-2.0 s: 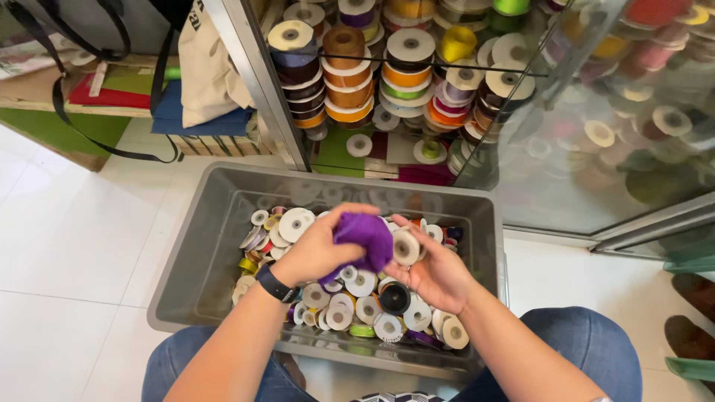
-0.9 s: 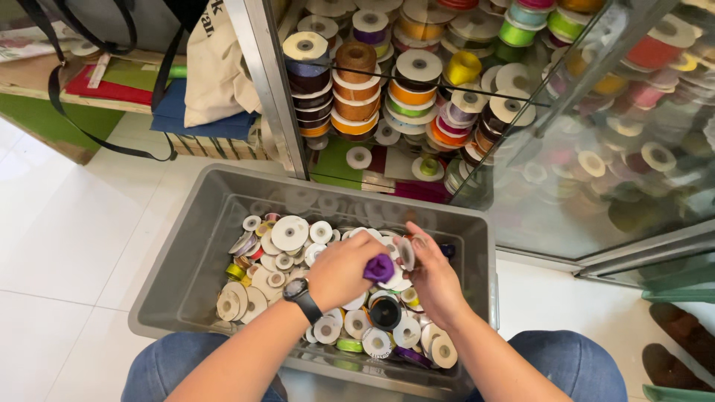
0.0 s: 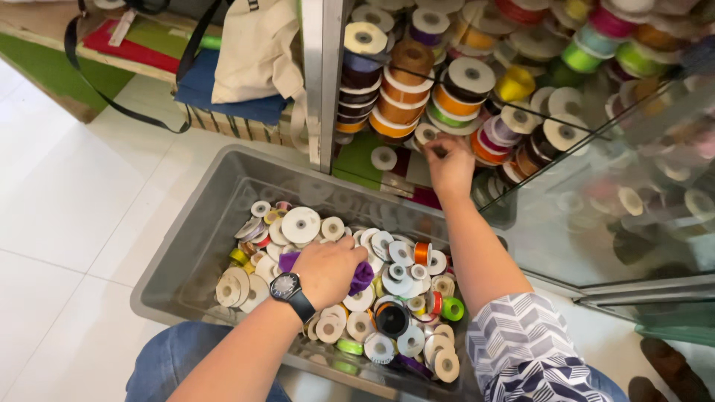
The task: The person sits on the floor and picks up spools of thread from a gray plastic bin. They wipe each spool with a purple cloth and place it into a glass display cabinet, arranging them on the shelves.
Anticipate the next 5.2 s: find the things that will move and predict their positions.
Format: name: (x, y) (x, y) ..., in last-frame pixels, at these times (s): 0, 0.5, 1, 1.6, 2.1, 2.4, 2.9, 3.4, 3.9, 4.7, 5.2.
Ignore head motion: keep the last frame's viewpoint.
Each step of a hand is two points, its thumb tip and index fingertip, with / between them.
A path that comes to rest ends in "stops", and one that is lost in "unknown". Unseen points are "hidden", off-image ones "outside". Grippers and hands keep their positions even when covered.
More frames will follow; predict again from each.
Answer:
purple cloth: (360, 276) (342, 258) (339, 261) (341, 263) (374, 256) (352, 239) (355, 242) (330, 225) (326, 221) (369, 255) (360, 239)
small white spool: hidden hidden hidden hidden hidden (414, 205) (435, 127) (429, 134) stops
pink ribbon spool: hidden hidden hidden hidden hidden hidden hidden hidden hidden (382, 279) (411, 247)
left hand: (342, 276)/(361, 260) (323, 268)/(338, 247) (318, 260)/(337, 248) (322, 260)/(339, 251) (363, 268)/(374, 243) (341, 256)/(348, 230) (343, 255)/(349, 229) (318, 243)/(323, 219) (299, 223)/(315, 214) (360, 269)/(368, 244) (354, 255)/(364, 228)
right hand: (426, 148)/(429, 146) (424, 203)/(427, 187) (391, 284)/(391, 267) (351, 300)/(344, 288) (385, 247)/(366, 243) (414, 208)/(418, 199) (426, 138)/(433, 127) (412, 173)/(427, 157) (295, 295)/(293, 277) (389, 276)/(381, 259) (426, 249)/(421, 231)

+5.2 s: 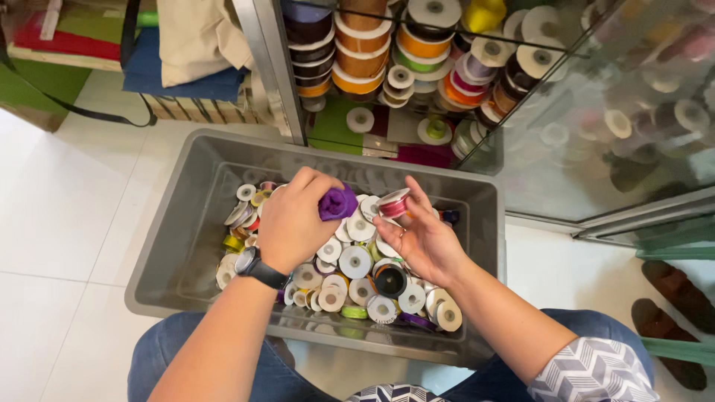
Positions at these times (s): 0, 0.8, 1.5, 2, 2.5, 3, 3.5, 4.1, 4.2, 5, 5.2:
purple cloth: (337, 203) (350, 202) (338, 195) (315, 190) (289, 183) (297, 197) (301, 194) (406, 238) (398, 228) (379, 231) (379, 231)
pink ribbon spool: (393, 203) (417, 136) (429, 102) stops
blue ribbon spool: hidden hidden hidden (276, 279) (276, 279) hidden hidden hidden (409, 251) (438, 114) (434, 87)
left hand: (334, 220)/(340, 191) (346, 207)/(348, 190) (332, 196)/(335, 182) (307, 197)/(312, 178) (280, 188)/(280, 170) (288, 213)/(287, 185) (295, 210)/(291, 188) (403, 252)/(408, 217) (402, 245)/(405, 212) (372, 236)/(376, 221) (370, 235)/(376, 220)
right hand: (408, 203)/(402, 185) (407, 149)/(425, 135) (415, 120)/(434, 102) outside/(312, 400) outside (313, 242)/(312, 227) (273, 294)/(278, 271) (410, 230)/(406, 241) (408, 227)/(405, 237) (432, 123)/(441, 108) (433, 97)/(438, 84)

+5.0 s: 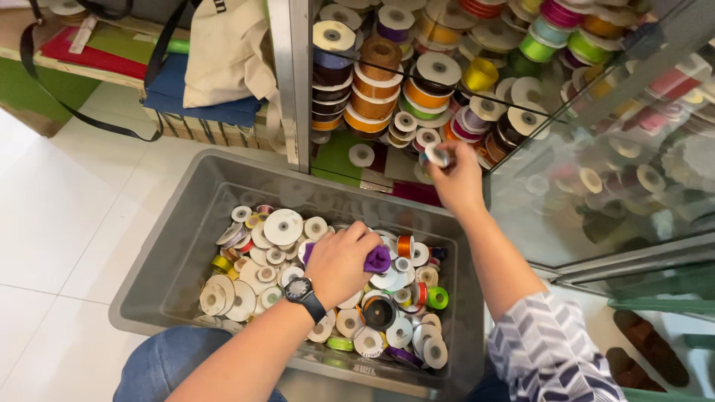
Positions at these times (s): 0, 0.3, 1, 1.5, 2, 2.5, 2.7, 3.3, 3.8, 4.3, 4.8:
purple cloth: (375, 259) (375, 259) (347, 258) (349, 273) (343, 248) (354, 263) (363, 272) (362, 260) (373, 250) (371, 291) (359, 272)
blue ribbon spool: (437, 156) (434, 133) stops
red-orange ribbon spool: (419, 294) (419, 294) (419, 294) (419, 294) (419, 294) (419, 294) (419, 287) (409, 267) (396, 247) (405, 245) (397, 237)
left hand: (368, 264)/(374, 249) (366, 262)/(373, 248) (332, 270)/(342, 248) (340, 284)/(350, 257) (336, 261)/(343, 232) (348, 276)/(356, 251) (356, 282)/(363, 258) (355, 272)/(362, 249) (362, 259)/(373, 233) (397, 285)/(382, 242) (378, 258)/(370, 236)
right hand: (430, 164)/(439, 152) (432, 141)/(436, 131) (431, 289)/(432, 255) (440, 291)/(429, 264) (434, 296)/(421, 271) (431, 296)/(418, 271) (417, 296)/(407, 276) (399, 273)/(406, 265) (411, 234)/(387, 241) (401, 260)/(413, 228) (400, 247)/(402, 230)

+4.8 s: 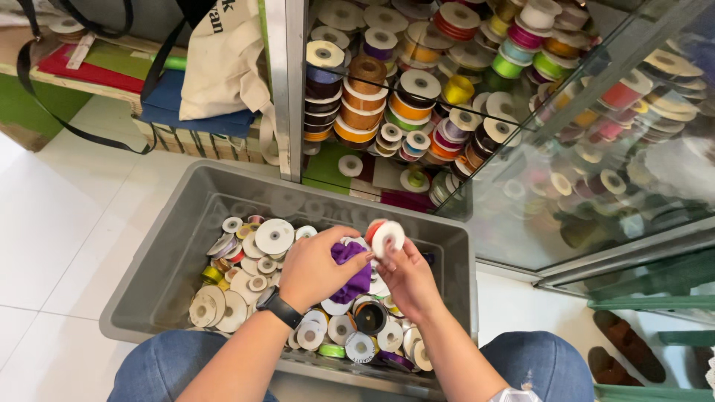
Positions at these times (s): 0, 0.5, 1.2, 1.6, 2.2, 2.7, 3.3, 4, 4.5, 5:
purple cloth: (350, 269) (346, 259) (347, 259) (348, 260) (354, 263) (348, 236) (422, 245) (450, 233) stops
red-orange ribbon spool: (385, 238) (454, 114) (470, 108) stops
left hand: (368, 254)/(359, 236) (363, 250)/(349, 233) (366, 253)/(351, 242) (367, 252)/(351, 243) (368, 246)/(355, 241) (351, 222)/(336, 216) (356, 240)/(355, 232) (301, 319)/(294, 316) (275, 291)/(276, 287) (290, 260)/(287, 253)
right hand: (388, 247)/(389, 232) (448, 117)/(443, 124) (465, 115)/(455, 112) (437, 136)/(436, 136) (434, 248)/(433, 237) (390, 269)/(388, 250) (411, 240)/(410, 237) (441, 226)/(440, 222) stops

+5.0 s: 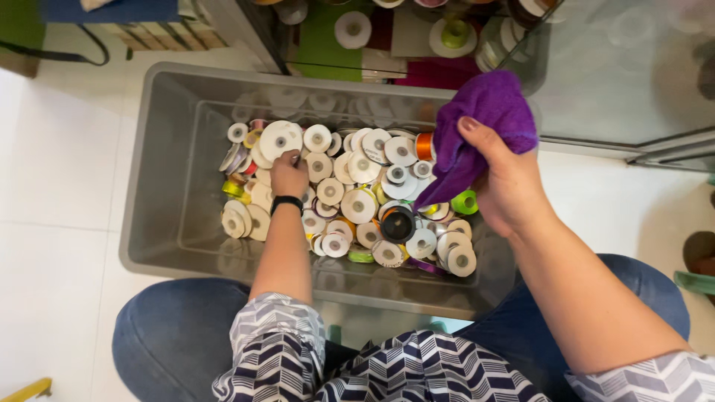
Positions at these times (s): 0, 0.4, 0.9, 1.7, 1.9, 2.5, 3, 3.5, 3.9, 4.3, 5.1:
purple cloth: (480, 128) (474, 125) (456, 131) (432, 137) (394, 168) (407, 186) (442, 161) (500, 126) (482, 130) (448, 134) (431, 135)
gold ribbon spool: hidden hidden hidden (362, 151) (363, 170) (376, 144) (333, 103) outside outside outside outside
small pale pink ribbon spool: hidden hidden hidden hidden hidden hidden hidden hidden outside (431, 63) outside
left hand: (298, 163)/(295, 154) (273, 183)/(257, 181) (294, 174)/(275, 169) (361, 174)/(348, 141) (375, 185)/(361, 156) (381, 177)/(372, 127) (347, 119)/(325, 102) outside outside (434, 83)/(433, 44) outside
right hand: (464, 120)/(467, 113) (457, 122)/(459, 113) (433, 127)/(439, 119) (399, 146)/(429, 115) (377, 186)/(386, 146) (425, 127)/(389, 142) (457, 95)/(418, 131) (539, 54)/(495, 96) (517, 63)/(482, 104) (459, 92)/(444, 112) (436, 111)/(424, 122)

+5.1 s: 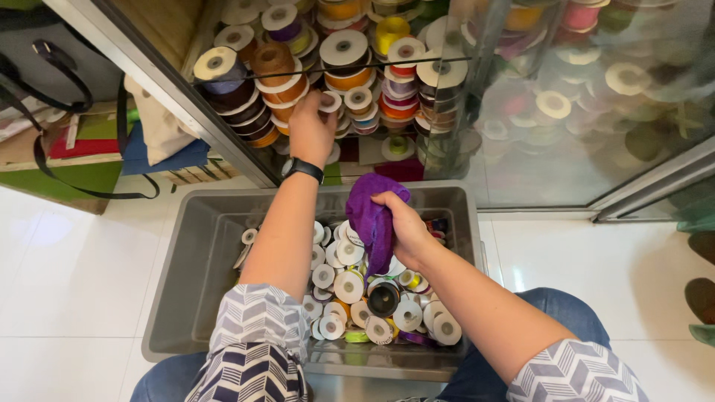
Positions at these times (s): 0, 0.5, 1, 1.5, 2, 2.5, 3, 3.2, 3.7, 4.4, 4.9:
purple cloth: (374, 214) (384, 206) (391, 208) (392, 204) (367, 275) (354, 256) (348, 244) (360, 256) (353, 275) (350, 264) (355, 259)
black ribbon spool with white ends: hidden hidden (304, 282) (298, 259) (339, 241) (306, 239) (259, 216) (314, 252) (313, 251) (310, 239) (364, 134)
left hand: (331, 111)/(328, 101) (319, 132)/(312, 115) (278, 267)/(282, 261) (309, 268)/(296, 269) (350, 264)/(339, 247) (327, 251)/(309, 227) (283, 233)/(250, 195) (329, 266)/(311, 223) (325, 272)/(303, 235) (324, 259)/(311, 225) (378, 148)/(356, 118)
right hand: (371, 198)/(369, 207) (381, 188)/(377, 197) (388, 189)/(384, 197) (388, 195)/(387, 197) (364, 232)/(356, 237) (351, 235)/(347, 243) (347, 228)/(345, 238) (353, 236)/(351, 246) (343, 243)/(338, 253) (346, 235)/(352, 249) (343, 245)/(349, 254)

